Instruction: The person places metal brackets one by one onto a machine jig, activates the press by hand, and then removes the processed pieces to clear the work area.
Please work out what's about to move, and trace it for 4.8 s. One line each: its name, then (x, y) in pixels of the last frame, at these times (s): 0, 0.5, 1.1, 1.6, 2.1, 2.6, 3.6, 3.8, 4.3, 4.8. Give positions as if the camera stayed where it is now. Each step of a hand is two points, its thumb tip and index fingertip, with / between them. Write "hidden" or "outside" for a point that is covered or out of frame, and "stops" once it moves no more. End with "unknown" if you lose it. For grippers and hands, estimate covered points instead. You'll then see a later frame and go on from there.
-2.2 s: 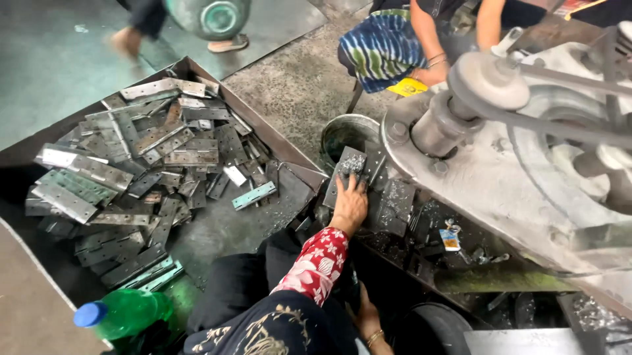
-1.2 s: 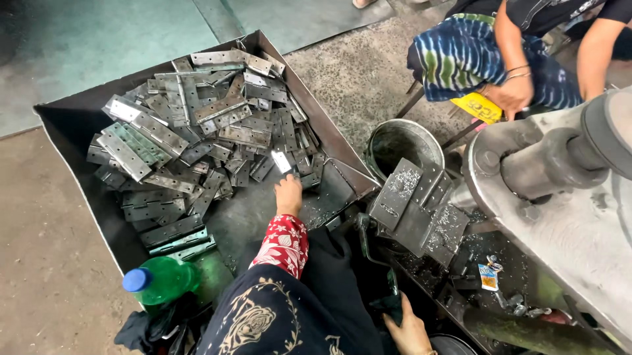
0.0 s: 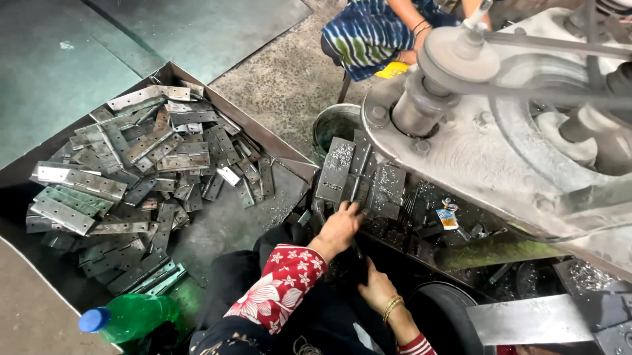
shiny steel hinge: (353, 197) (348, 198) (348, 196) (357, 174) (360, 166) (358, 162) (358, 192) (359, 214) (369, 204) (354, 190)
black machine lever handle: (359, 264) (359, 265) (357, 272) (353, 278) (352, 278) (348, 280) (364, 266) (367, 262) hidden hidden
left hand: (350, 233)/(363, 211) (350, 218)/(350, 200) (348, 207)/(347, 199) (352, 200)/(348, 196) (353, 197)/(350, 189) (354, 186)/(350, 179) (350, 224)/(351, 214) (357, 231)/(357, 220) (336, 195)/(339, 173) (346, 215)/(346, 206)
right hand: (362, 286)/(370, 255) (357, 283)/(369, 253) (352, 289)/(365, 260) (350, 292)/(364, 266) (347, 294)/(361, 268) (345, 296)/(358, 270) (360, 282)/(374, 255) (374, 264)/(384, 243) (384, 226)/(389, 208) (362, 259)/(369, 233)

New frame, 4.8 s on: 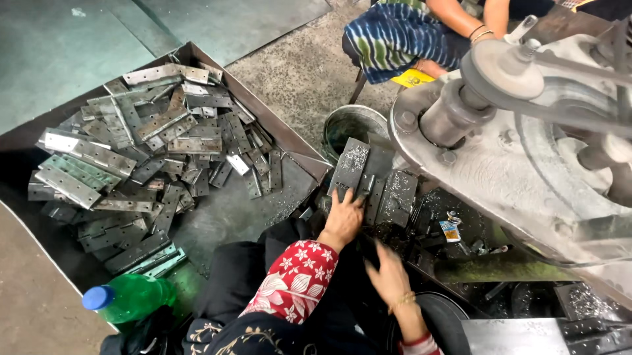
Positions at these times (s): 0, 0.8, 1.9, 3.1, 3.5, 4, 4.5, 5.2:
shiny steel hinge: (369, 195) (372, 180) (375, 175) (380, 170) stops
steel hinge: (166, 264) (166, 264) (166, 264) (166, 264) (166, 264) (166, 264) (183, 251) (197, 247)
black machine lever handle: hidden (358, 282) (362, 284) (369, 280) (362, 280) (374, 266) (375, 267) (377, 272)
left hand: (357, 219)/(358, 210) (364, 211)/(362, 204) (368, 202)/(365, 199) (371, 199)/(367, 194) (365, 195)/(365, 181) (227, 217)/(225, 214) (205, 238)/(200, 233) (207, 247)/(183, 237)
right hand: (368, 265)/(378, 239) (352, 296)/(369, 273) (360, 299)/(371, 272) (367, 294)/(378, 270) (355, 295)/(367, 269) (370, 279)/(382, 259) (371, 282)/(387, 260) (371, 288)/(387, 265)

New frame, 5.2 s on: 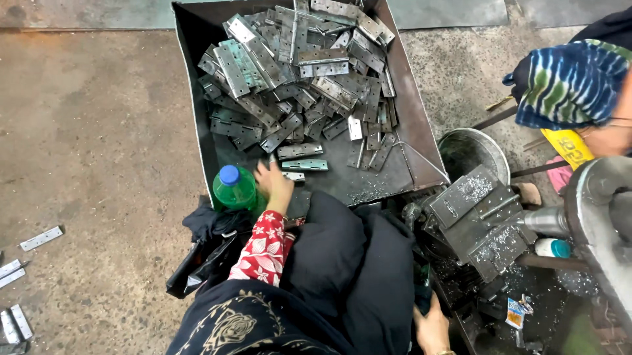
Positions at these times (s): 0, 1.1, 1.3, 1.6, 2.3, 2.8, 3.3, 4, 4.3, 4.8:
steel hinge: (290, 177) (345, 176) (354, 160) (504, 184) (483, 232) (487, 222) (500, 213) (512, 203) (514, 193) (514, 203)
black machine lever handle: (423, 294) (418, 289) (418, 287) (415, 285) (414, 286) (396, 287) (396, 291) (400, 287) (395, 291) (412, 287)
left hand: (288, 180)/(274, 159) (325, 178)/(332, 164) (339, 165)/(340, 148) (434, 178)/(455, 154) (436, 231)/(442, 224) (450, 232)/(446, 223) (454, 232)/(453, 223) (462, 227)/(459, 217) (466, 219)/(464, 209) (459, 227)/(457, 217)
right hand: (410, 303)/(435, 293) (406, 299)/(430, 286) (406, 296)/(429, 282) (404, 293)/(425, 279) (406, 299)/(429, 282) (382, 294)/(410, 284) (384, 300)/(410, 288) (393, 297)/(418, 281) (389, 302)/(411, 283) (407, 301)/(425, 284)

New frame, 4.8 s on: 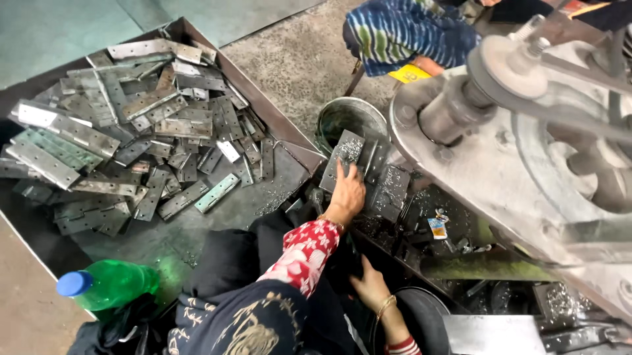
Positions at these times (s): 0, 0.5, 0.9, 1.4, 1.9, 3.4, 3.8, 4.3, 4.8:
steel hinge: (370, 161) (367, 198) (366, 210) (365, 201) (364, 185) (364, 186) (361, 176) (369, 166) (370, 164)
black machine lever handle: (354, 264) (352, 267) (353, 265) (355, 263) (357, 260) (343, 275) (348, 269) stops
left hand: (360, 195)/(356, 187) (351, 227)/(353, 214) (355, 206)/(354, 199) (343, 192)/(346, 170) (352, 211)/(351, 203) (355, 216)/(355, 206) (355, 205)/(354, 197) (361, 195)/(360, 191) (360, 197)/(355, 192)
right hand: (354, 279)/(363, 255) (349, 281)/(364, 257) (374, 250)/(387, 231) (373, 226)/(379, 209) (354, 272)/(367, 246) (333, 281)/(352, 260) (344, 281)/(359, 258) (353, 285)/(363, 261) (349, 288)/(362, 261)

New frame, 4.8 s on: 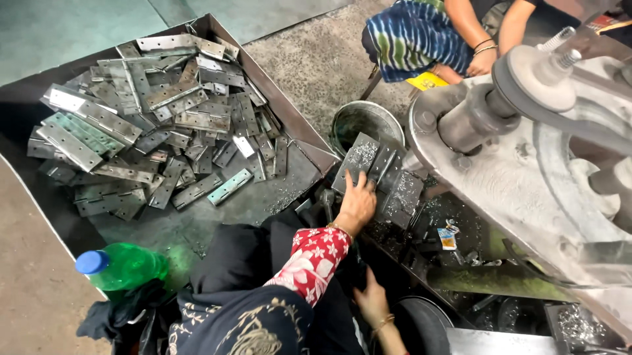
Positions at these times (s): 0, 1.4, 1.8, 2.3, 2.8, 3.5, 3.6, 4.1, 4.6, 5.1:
steel hinge: (385, 168) (392, 155) (392, 155) (392, 155) (392, 155) (392, 155) (392, 155) (392, 155) hidden hidden
greenish steel hinge: (230, 186) (245, 190) (248, 192) (339, 167) (376, 193) (374, 183) (378, 184) stops
black machine lever handle: (358, 274) (371, 271) (366, 273) (363, 266) (362, 265) (351, 273) (355, 272) (354, 274) (353, 277) (361, 268)
left hand: (373, 201)/(368, 196) (245, 207)/(241, 184) (244, 205)/(246, 189) (335, 179)/(334, 166) (356, 218)/(361, 206) (365, 208)/(362, 199) (368, 205)/(363, 199) (366, 206)/(364, 198) (371, 207)/(367, 199) (371, 210)/(364, 202)
right hand: (356, 291)/(370, 265) (364, 282)/(377, 261) (360, 283)/(373, 263) (358, 279)/(371, 258) (358, 278)/(371, 255) (343, 285)/(362, 263) (347, 285)/(365, 261) (349, 287)/(365, 265) (349, 291)/(365, 266) (360, 283)/(373, 257)

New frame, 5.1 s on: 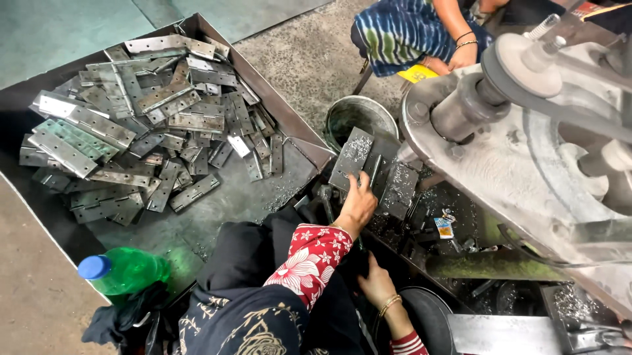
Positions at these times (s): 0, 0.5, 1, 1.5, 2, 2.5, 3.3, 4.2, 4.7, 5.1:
greenish steel hinge: (374, 174) (373, 170) (374, 165) (379, 164) (380, 157) (379, 152) (381, 148) (369, 186) (380, 218) (392, 203)
black machine lever handle: (360, 261) (357, 267) (351, 268) (350, 274) (358, 264) (354, 265) (350, 269) (358, 262) hidden hidden
left hand: (367, 204)/(360, 196) (369, 202)/(361, 195) (366, 199)/(364, 192) (365, 193)/(364, 186) (368, 182)/(365, 175) (365, 180)/(362, 173) (369, 179)/(364, 174) (355, 216)/(354, 207) (371, 223)/(370, 217) (353, 187)/(357, 168)
right hand: (360, 276)/(371, 250) (352, 278)/(366, 254) (350, 284)/(362, 257) (347, 284)/(359, 259) (356, 279)/(368, 253) (354, 283)/(365, 257) (342, 279)/(358, 254) (354, 275)/(369, 251) (375, 250)/(386, 234) (400, 224)/(409, 215)

